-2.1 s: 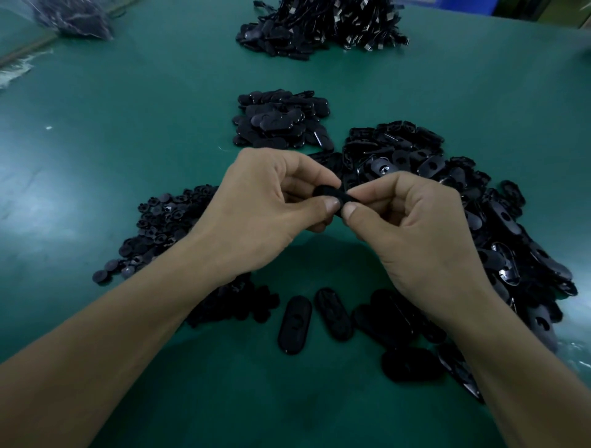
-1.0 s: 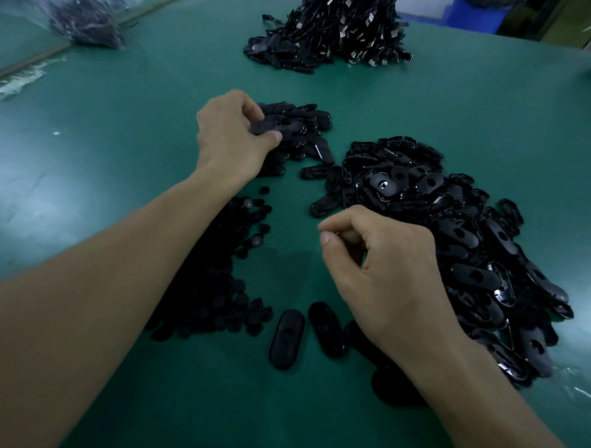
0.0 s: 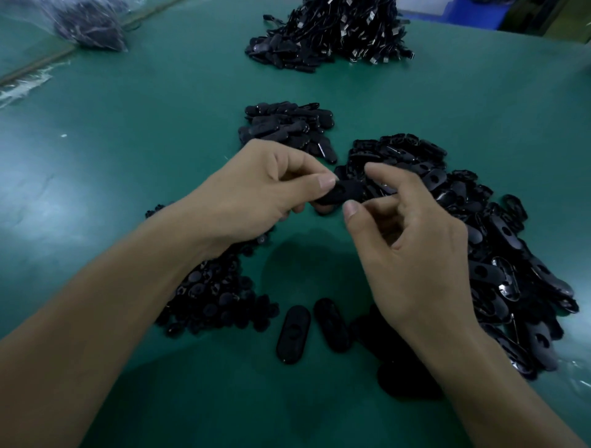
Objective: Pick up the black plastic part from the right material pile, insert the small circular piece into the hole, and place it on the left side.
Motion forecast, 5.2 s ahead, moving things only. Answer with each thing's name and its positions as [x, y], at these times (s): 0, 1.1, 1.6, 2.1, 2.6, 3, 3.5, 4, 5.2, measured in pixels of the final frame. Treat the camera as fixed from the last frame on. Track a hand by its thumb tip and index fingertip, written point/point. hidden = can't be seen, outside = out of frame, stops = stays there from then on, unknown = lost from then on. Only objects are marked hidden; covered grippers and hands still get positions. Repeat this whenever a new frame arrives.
black oval plastic shell: [340, 192] [276, 134] [289, 147] [301, 169] [321, 189] [332, 188] [337, 192] [343, 202] [336, 205]
small round black button: hidden [255, 233] [272, 251] [315, 226] [347, 196] [351, 194] [349, 196] hidden hidden
left hand: [329, 179]/[338, 198] [276, 132]/[287, 135] [293, 140]/[297, 148] [302, 162]/[303, 156] [318, 192]/[316, 176] [327, 201]/[331, 182] [335, 207]/[342, 186] [340, 213]/[351, 197] [338, 215]/[343, 194]
right hand: [348, 202]/[357, 170] [269, 250]/[251, 216] [269, 246]/[264, 241] [321, 215]/[311, 228] [351, 193]/[349, 183] [350, 192]/[352, 186] [348, 195]/[348, 189] [345, 203]/[358, 195] [340, 211]/[350, 208]

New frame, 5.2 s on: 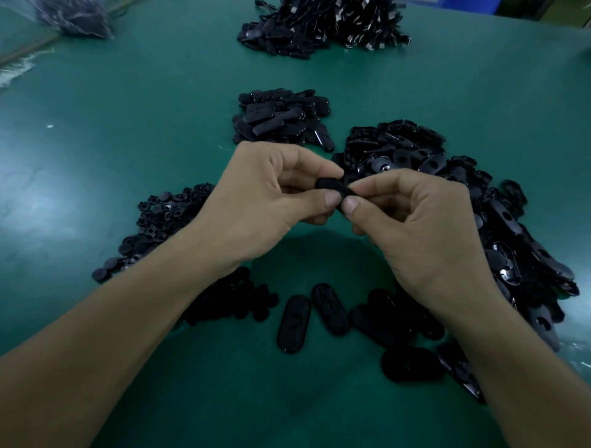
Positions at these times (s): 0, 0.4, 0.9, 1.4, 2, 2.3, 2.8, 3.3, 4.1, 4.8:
black oval plastic shell: [335, 191] [337, 194] [305, 147] [270, 127] stops
black oval plastic shell: hidden hidden [336, 164] [336, 164] [335, 159] [309, 122] [289, 152] [291, 144] [317, 155] [335, 158]
small round black button: hidden hidden [255, 239] [255, 239] [255, 239] [255, 239] [249, 246] [281, 249] [351, 179] [359, 171]
small round black button: hidden hidden [258, 247] [258, 247] [258, 247] [258, 247] [264, 251] [271, 254] stops
left hand: [337, 202]/[342, 180] [337, 203]/[338, 187] [302, 148]/[305, 134] [281, 114]/[266, 88] [333, 160]/[330, 162] [304, 128]/[305, 131] [262, 149]/[289, 149] [285, 141]/[288, 127] [304, 154]/[308, 144] [329, 181]/[317, 162]
right hand: [339, 198]/[350, 194] [342, 199]/[351, 199] [341, 201]/[335, 174] [322, 222]/[312, 222] [323, 226]/[311, 225] [318, 228]/[309, 217] [259, 260]/[240, 238] [280, 249]/[261, 239] [347, 184]/[356, 159] [356, 178]/[360, 171]

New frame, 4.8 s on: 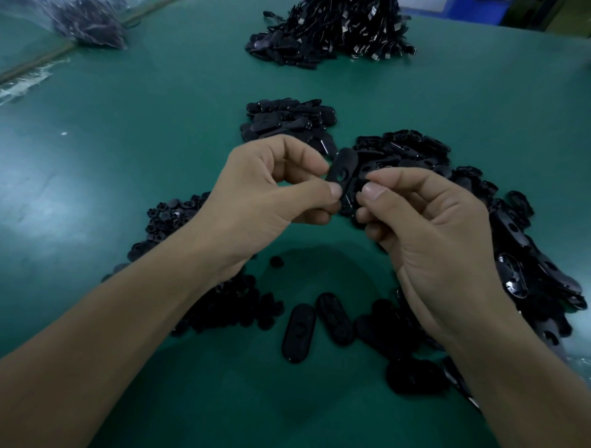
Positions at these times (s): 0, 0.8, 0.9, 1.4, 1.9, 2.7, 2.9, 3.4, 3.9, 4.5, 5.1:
black oval plastic shell: [342, 172] [351, 195] [351, 193] [357, 201] [345, 207] [340, 198] [341, 198] [345, 202] [335, 199] [269, 123] [269, 123]
black oval plastic shell: [340, 200] [340, 200] [340, 200] [340, 200] [340, 200] [340, 200] [340, 200] [340, 200] [340, 200] [340, 200] [336, 186]
left hand: [335, 193]/[323, 173] [338, 182]/[337, 189] [339, 183]/[337, 189] [345, 196]/[340, 199] [341, 215]/[337, 207] [341, 207]/[334, 189] [342, 208]/[335, 190] [344, 209]/[342, 189] [329, 196]/[332, 184] [284, 112]/[278, 100] [350, 201]/[338, 186]
right hand: [362, 190]/[366, 184] [360, 193]/[365, 185] [360, 192]/[363, 186] [358, 199]/[377, 196] [349, 213]/[377, 229] [348, 204]/[348, 197] [348, 204]/[351, 197] [350, 207]/[356, 208] [354, 209]/[342, 185] [321, 239]/[312, 243] [332, 235]/[323, 232]

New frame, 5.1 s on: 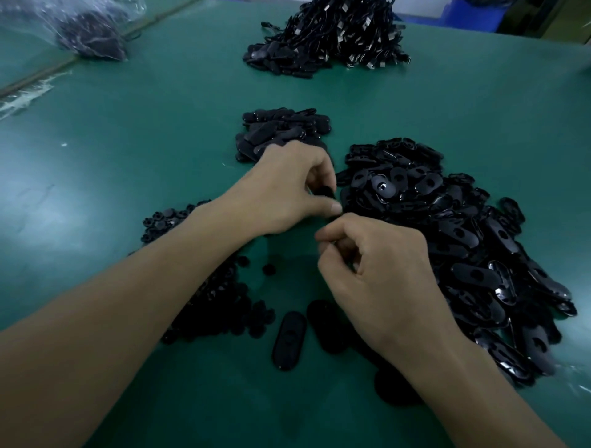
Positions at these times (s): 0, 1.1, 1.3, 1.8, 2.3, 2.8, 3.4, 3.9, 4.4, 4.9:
black oval plastic shell: [325, 196] [302, 192] [308, 196] [311, 199] [318, 202] [323, 210] [323, 224] [317, 230] [322, 220] [325, 218]
small round black button: [269, 270] [325, 238] [335, 232] [340, 214] [346, 200] [341, 204] hidden hidden hidden hidden
left hand: [342, 208]/[330, 194] [323, 208]/[306, 185] [323, 215]/[310, 188] [305, 210]/[310, 174] [314, 214]/[320, 171] [325, 224]/[333, 174] [319, 235]/[348, 206] [319, 235]/[345, 206] [330, 232]/[323, 170] [331, 225]/[323, 194]
right hand: [323, 243]/[315, 240] [320, 239]/[318, 248] [333, 233]/[321, 222] [344, 215]/[337, 209] [344, 200]/[345, 199] [337, 206]/[338, 201] [332, 226]/[355, 236] [329, 228]/[336, 225] [331, 220]/[330, 208] [335, 224]/[338, 215]

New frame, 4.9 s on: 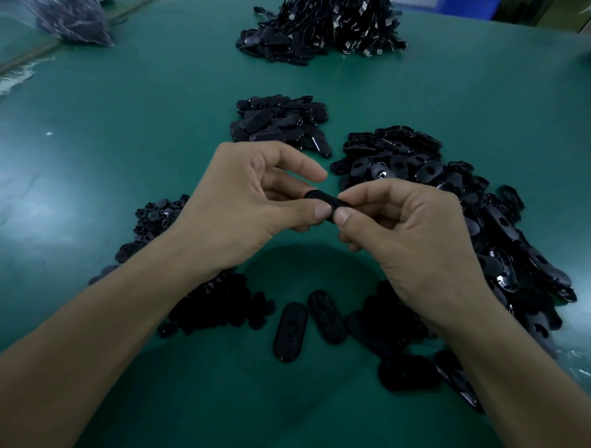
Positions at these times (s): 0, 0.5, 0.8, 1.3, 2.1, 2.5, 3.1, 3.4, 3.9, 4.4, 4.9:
black oval plastic shell: [328, 204] [327, 208] [322, 196] [265, 108] [259, 116] stops
black oval plastic shell: [344, 166] [344, 166] [344, 166] [344, 166] [340, 143] [338, 131] [322, 187] [288, 156] [270, 141] [293, 161] [303, 165]
small round black button: [264, 223] [264, 223] [264, 223] [264, 223] [264, 223] [264, 223] [264, 223] [264, 223] [280, 232] [305, 235] [329, 238]
left hand: [331, 213]/[323, 182] [326, 216]/[325, 187] [321, 198]/[323, 181] [280, 104]/[267, 92] [346, 161]/[347, 169] [316, 122]/[319, 135] [323, 164]/[324, 164] [280, 145]/[283, 131] [268, 137]/[268, 130] [291, 164]/[290, 150] [295, 175]/[296, 157]
right hand: [335, 212]/[338, 204] [333, 214]/[338, 210] [335, 212]/[330, 190] [315, 230]/[317, 243] [316, 234]/[316, 244] [332, 209]/[336, 185] [346, 186]/[331, 182] [301, 221]/[301, 180] [277, 245]/[278, 226] [309, 241]/[303, 228] [342, 238]/[330, 240]

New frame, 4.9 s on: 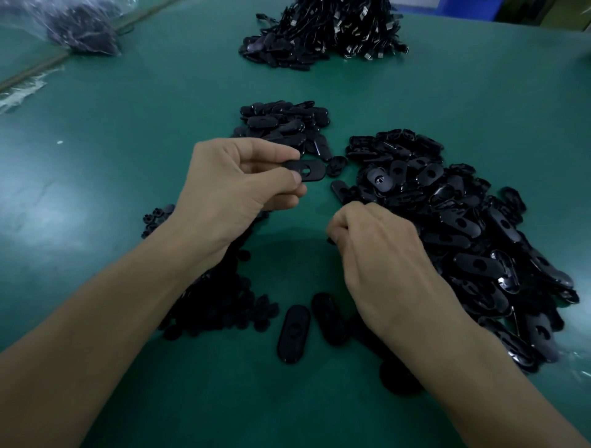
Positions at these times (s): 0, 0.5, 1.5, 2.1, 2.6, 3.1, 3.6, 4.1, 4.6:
black oval plastic shell: [305, 170] [306, 178] [333, 188] [328, 183] [337, 192] [337, 201] [326, 208] [333, 202] [333, 203]
small round black button: [331, 241] [340, 226] [359, 188] [356, 187] [358, 187] [350, 196] hidden hidden hidden
left hand: [297, 180]/[299, 162] [300, 186]/[301, 169] [325, 200]/[329, 176] [319, 191]/[322, 170] [334, 205]/[337, 181] [337, 217]/[346, 192] [330, 212]/[331, 200] [336, 208]/[335, 185] [334, 209]/[337, 189]
right hand: [344, 241]/[332, 243] [350, 209]/[336, 213] [356, 191]/[350, 173] [358, 190]/[357, 179] [347, 193]/[360, 181] [343, 207]/[379, 217] [338, 211]/[353, 221] [345, 203]/[346, 194] [340, 210]/[347, 201]

